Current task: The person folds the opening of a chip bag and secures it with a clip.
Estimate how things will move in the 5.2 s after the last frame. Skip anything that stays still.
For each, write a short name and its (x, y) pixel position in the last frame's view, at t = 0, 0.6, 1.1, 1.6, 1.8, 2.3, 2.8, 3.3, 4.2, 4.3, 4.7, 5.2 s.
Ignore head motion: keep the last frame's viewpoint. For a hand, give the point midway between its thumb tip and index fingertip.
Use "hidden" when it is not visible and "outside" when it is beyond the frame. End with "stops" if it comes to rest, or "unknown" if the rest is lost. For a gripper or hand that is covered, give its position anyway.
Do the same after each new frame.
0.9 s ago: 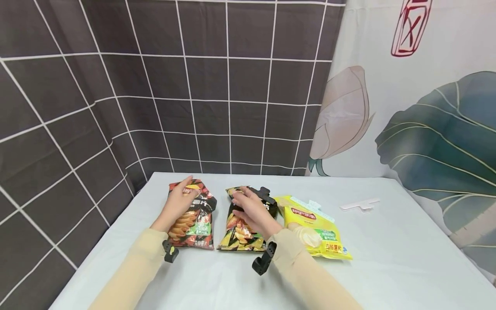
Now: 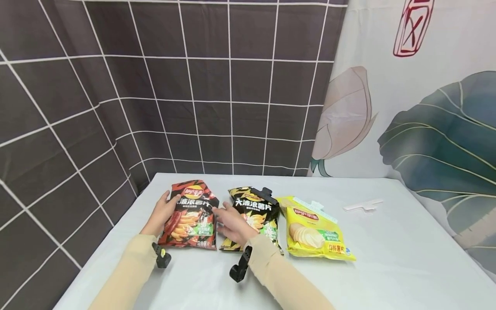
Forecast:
red and black Lay's chip bag: (191, 215) (191, 216) (190, 217) (189, 214) (190, 212) (197, 206) (211, 203) (231, 208) (259, 222) (262, 224) (266, 230) (269, 235)
left hand: (173, 194) (178, 195) (177, 196) (177, 192) (178, 189) (184, 183) (196, 182) (214, 188) (247, 200) (250, 202) (254, 208) (259, 213)
right hand: (221, 207) (215, 214) (214, 219) (214, 216) (216, 213) (224, 207) (239, 205) (258, 210) (288, 227) (290, 230) (295, 238) (297, 244)

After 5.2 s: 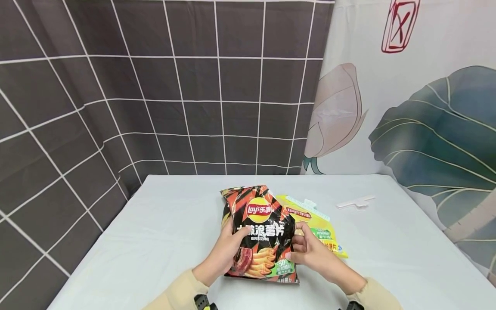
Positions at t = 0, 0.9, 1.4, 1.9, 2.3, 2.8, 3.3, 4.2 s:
left hand: (250, 213) (250, 219) (244, 210) (234, 195) (238, 184) (255, 188) (267, 197) (268, 201)
right hand: (290, 243) (287, 247) (285, 240) (290, 229) stops

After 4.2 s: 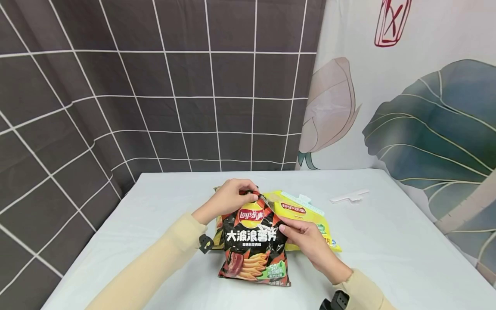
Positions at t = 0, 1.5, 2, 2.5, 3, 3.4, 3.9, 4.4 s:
right hand: (282, 223) (281, 229) (279, 228) (280, 227) (280, 227) (287, 226) (314, 214) (336, 203)

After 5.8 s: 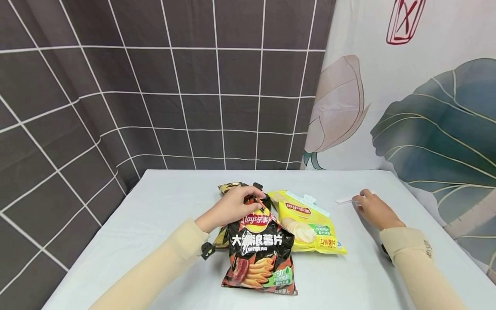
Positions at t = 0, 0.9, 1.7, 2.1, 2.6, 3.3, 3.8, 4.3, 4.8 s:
red and white bag clip: (356, 198) (354, 203) (354, 204) (353, 204) (354, 203) (352, 200) (343, 197) (326, 203) (308, 208)
right hand: (360, 207) (359, 208) (359, 207) (354, 207) (357, 205) (356, 198) (347, 193) (328, 194) (312, 198)

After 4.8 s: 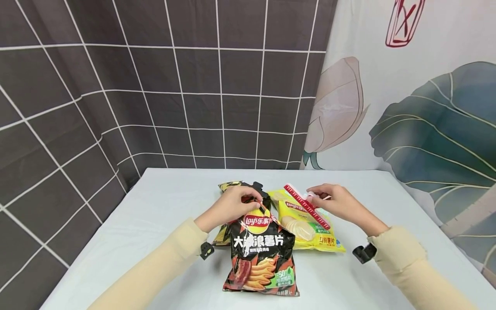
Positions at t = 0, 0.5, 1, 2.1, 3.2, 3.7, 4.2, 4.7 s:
red and white bag clip: (308, 206) (294, 214) (289, 220) (280, 222) (275, 224) stops
left hand: (264, 205) (265, 205) (264, 204) (261, 201) (263, 205) (262, 205) (254, 202) (243, 203)
right hand: (312, 197) (300, 204) (293, 208) (285, 211) (278, 211) (278, 212) (278, 212) (281, 220)

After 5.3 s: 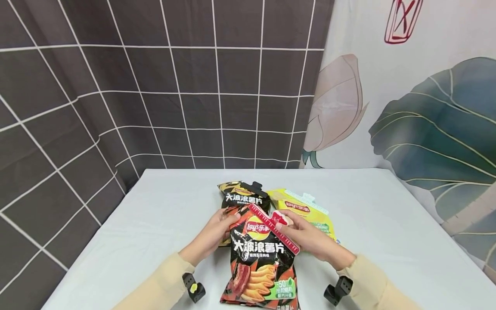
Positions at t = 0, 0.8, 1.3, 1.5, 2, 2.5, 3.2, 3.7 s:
red and black Lay's chip bag: (260, 256) (260, 258) (254, 254) (248, 250) (224, 232) (196, 220) (183, 210) (182, 210)
red and white bag clip: (275, 227) (274, 229) (268, 222) (262, 217) (240, 200) (216, 191) (199, 186) (198, 187)
left hand: (241, 213) (252, 227) (247, 233) (241, 227) (214, 209) (186, 194) (172, 186) (173, 187)
right hand: (280, 218) (280, 226) (273, 221) (268, 217) (246, 204) (222, 201) (206, 202) (203, 206)

